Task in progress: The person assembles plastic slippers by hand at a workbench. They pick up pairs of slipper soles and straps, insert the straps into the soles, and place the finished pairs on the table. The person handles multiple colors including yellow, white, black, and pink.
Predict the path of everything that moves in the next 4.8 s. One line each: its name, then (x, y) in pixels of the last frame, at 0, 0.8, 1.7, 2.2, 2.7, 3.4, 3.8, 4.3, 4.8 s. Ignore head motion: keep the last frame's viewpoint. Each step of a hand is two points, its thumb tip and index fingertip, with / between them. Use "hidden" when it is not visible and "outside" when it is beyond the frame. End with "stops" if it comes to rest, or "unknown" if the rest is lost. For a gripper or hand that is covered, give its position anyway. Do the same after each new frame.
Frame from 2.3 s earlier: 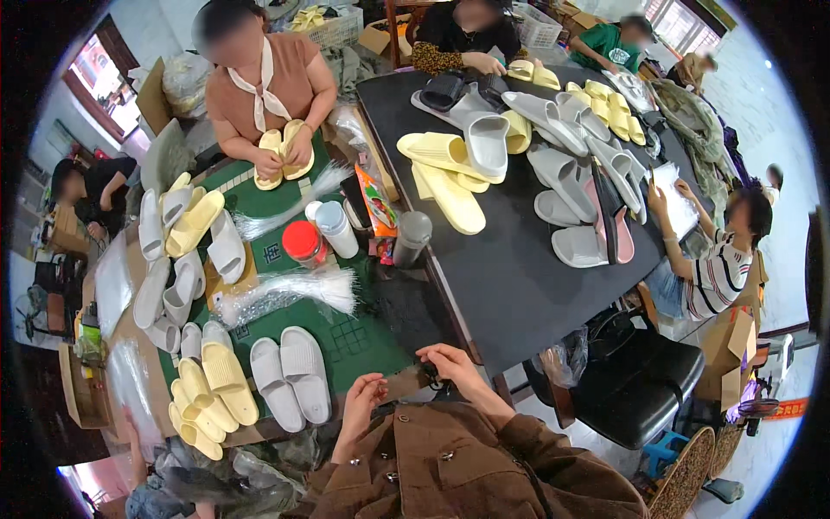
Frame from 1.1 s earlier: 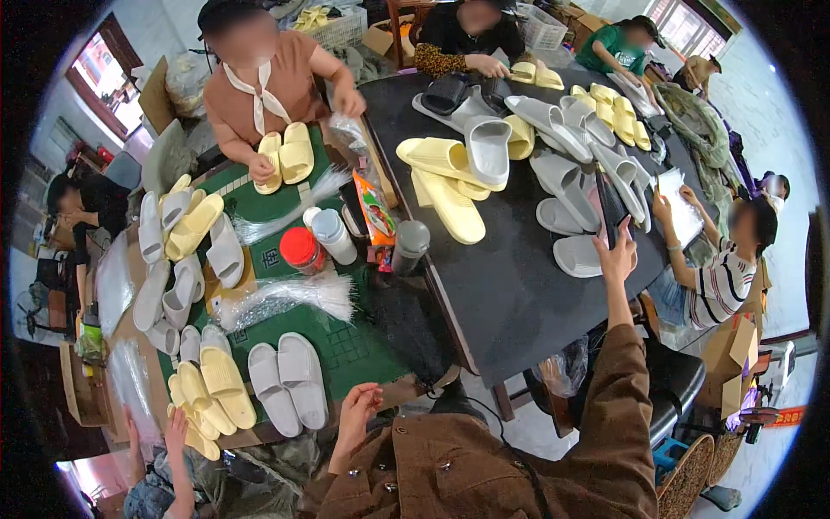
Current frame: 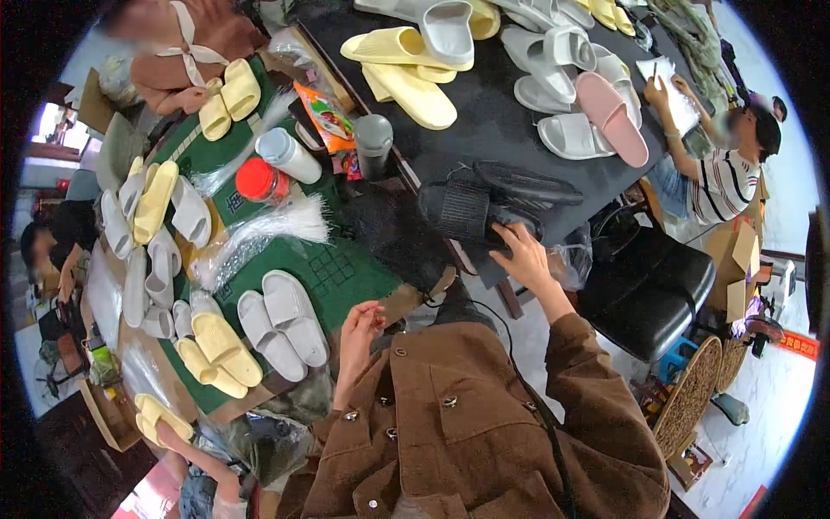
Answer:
black slipper: (525, 184) (493, 137) (511, 199) (513, 193) (510, 184) (512, 181) (513, 178) (520, 186) (519, 191)
light gray slipper: (268, 335) (268, 335) (268, 335) (268, 335) (268, 335) (265, 340) (248, 341) (218, 359) (212, 363)
light gray slipper: (294, 317) (294, 317) (294, 317) (294, 317) (294, 317) (289, 317) (267, 315) (235, 338) (230, 346)
left hand: (368, 309)/(375, 304) (464, 268)/(455, 233) (463, 223)/(463, 186) (473, 276)/(477, 255) (464, 285)/(467, 268) (323, 327)/(301, 303) (296, 324)/(278, 302) (259, 353)/(240, 331) (343, 312)/(327, 298)
right hand: (500, 251)/(499, 226) (515, 168)/(520, 137) (487, 221)/(498, 220) (487, 214)/(503, 221) (493, 204)/(509, 213) (493, 202)/(514, 210) (498, 204)/(518, 212) stops

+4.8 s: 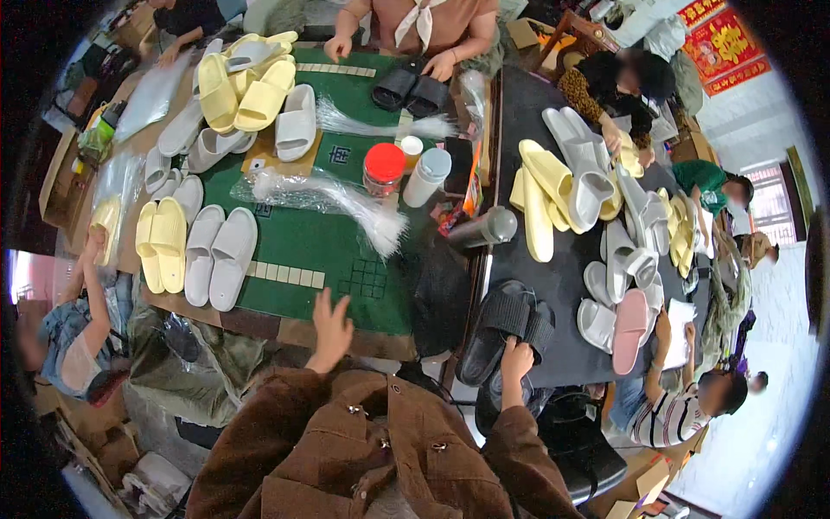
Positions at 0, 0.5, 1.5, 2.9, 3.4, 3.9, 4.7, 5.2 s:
black slipper: (494, 330) (493, 329) (492, 328) (326, 300) (326, 295) (313, 292) (282, 282) (277, 279)
black slipper: (536, 335) (535, 331) (530, 337) (374, 292) (372, 292) (355, 295) (321, 289) (316, 286)
left hand: (346, 319)/(345, 297) (411, 330)/(417, 318) (394, 341)/(399, 328) (301, 333)/(290, 310) (360, 334)/(363, 308) (342, 316)/(334, 298) (321, 310)/(303, 293) unknown
right hand: (511, 336)/(517, 349) (508, 333)/(513, 350) (502, 333)/(508, 349) (341, 307)/(355, 311) (375, 328)/(373, 320) (502, 331)/(506, 320) (489, 344)/(513, 329) (488, 346)/(513, 331)

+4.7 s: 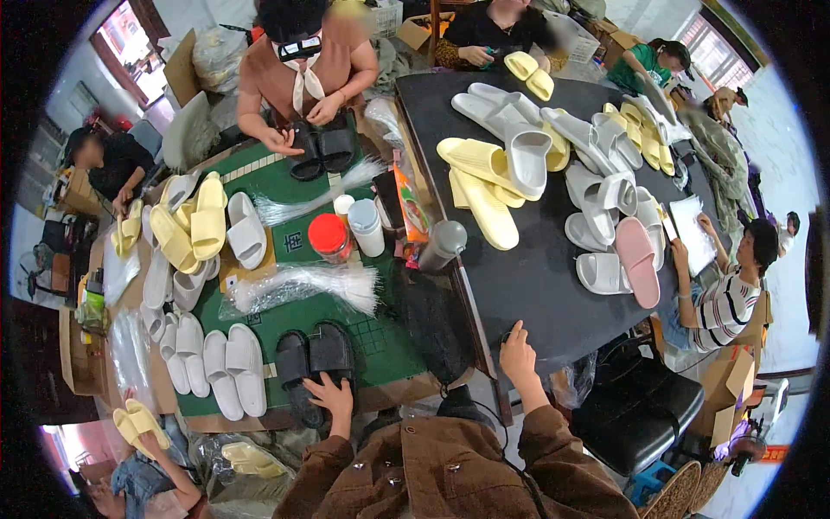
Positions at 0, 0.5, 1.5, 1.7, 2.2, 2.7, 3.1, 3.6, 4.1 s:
black slipper: (297, 371) (291, 371) (279, 370) (267, 368) (235, 366) (240, 372) stops
black slipper: (335, 362) (328, 361) (316, 360) (303, 361) (276, 362) stops

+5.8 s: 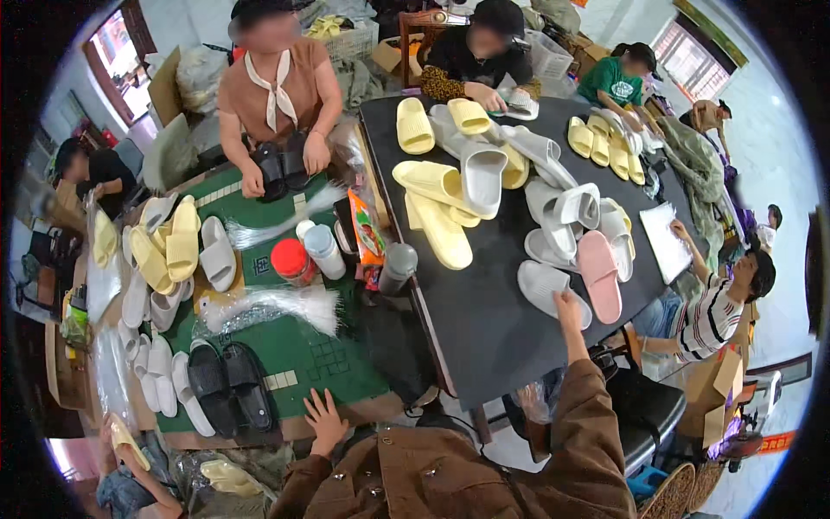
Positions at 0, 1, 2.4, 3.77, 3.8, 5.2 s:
light gray slipper: (551, 292) (495, 339) (449, 355) (448, 355) (449, 355) (325, 402)
light gray slipper: (546, 249) (527, 283) (482, 333) (485, 333) (485, 334) (339, 358)
left hand: (347, 422)/(325, 390) (351, 420)/(329, 389) (347, 414)/(329, 386) (256, 346)/(274, 310) (253, 342)/(270, 306) (302, 403)/(286, 392)
right hand: (553, 293)/(560, 294) (541, 302)/(545, 285) (466, 351)/(477, 345) (469, 350)/(477, 346) (469, 350)/(478, 346) (346, 384)/(349, 377)

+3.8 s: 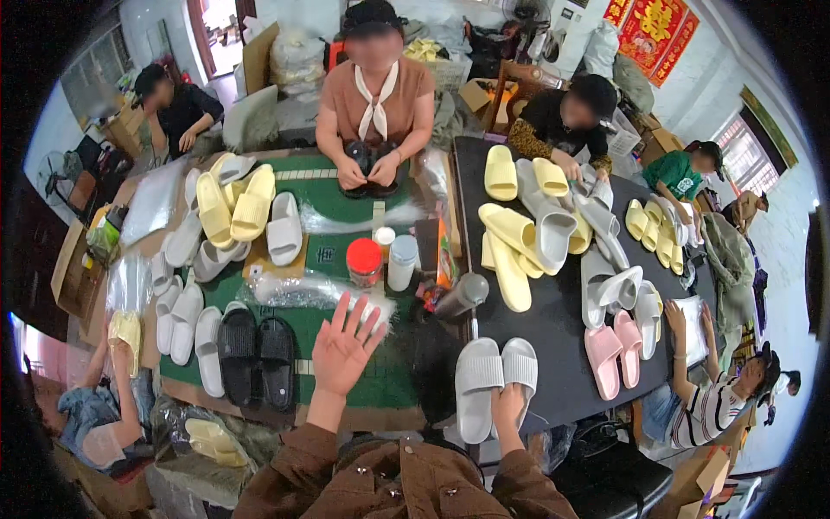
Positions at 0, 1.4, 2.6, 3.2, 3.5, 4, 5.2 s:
light gray slipper: (479, 387) (361, 399) (317, 382) (307, 379) (263, 378) (223, 365) (220, 368)
light gray slipper: (519, 374) (389, 361) (365, 373) (344, 373) (296, 378) (252, 367) (249, 373)
left hand: (325, 320)/(348, 293) (337, 394)/(319, 379) (361, 402)/(352, 380) (338, 393)/(333, 380) (289, 389)/(288, 381) (246, 377)/(244, 372) (362, 412)/(356, 378)
right hand: (498, 387)/(506, 385) (382, 388)/(386, 382) (495, 374)/(515, 356) (483, 383)/(507, 364) (486, 382)/(510, 360) (486, 383)/(510, 364) (613, 363)/(634, 354)

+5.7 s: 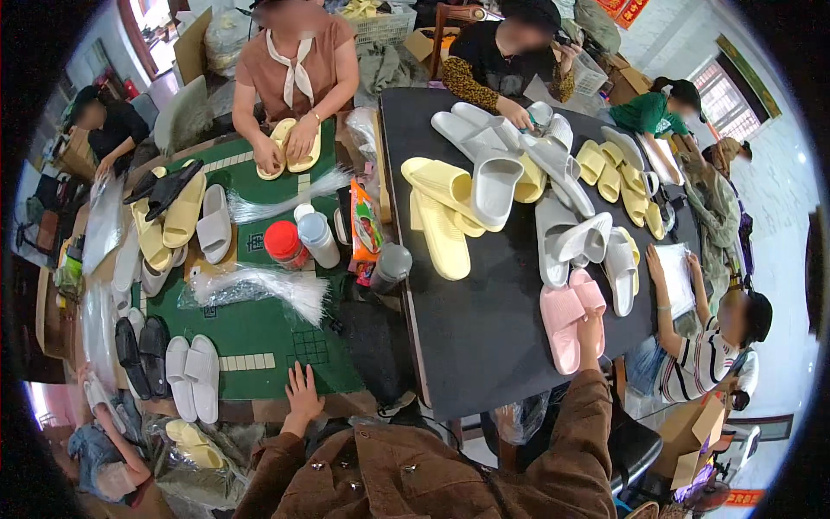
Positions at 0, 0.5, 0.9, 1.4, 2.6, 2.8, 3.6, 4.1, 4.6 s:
pink slipper: (560, 326) (449, 362) (422, 364) (423, 364) (392, 372) (376, 371) (283, 375) (263, 374) (263, 377)
pink slipper: (589, 304) (497, 346) (472, 353) (472, 351) (439, 360) (422, 352) (320, 348) (296, 370) (303, 377)
left hand: (322, 398)/(307, 365) (327, 397)/(312, 363) (328, 395)/(313, 362) (325, 395)/(313, 362) (325, 396)/(312, 369) (323, 396)/(311, 370) (283, 409)/(255, 374) (271, 398)/(246, 374) (299, 413)/(284, 395)
right hand: (582, 316)/(586, 308) (477, 366)/(483, 360) (453, 364)/(462, 336) (451, 362)/(462, 335) (426, 366)/(428, 341) (415, 372)/(413, 341) (332, 368)/(319, 333) (294, 372)/(292, 346) (347, 400)/(339, 397)

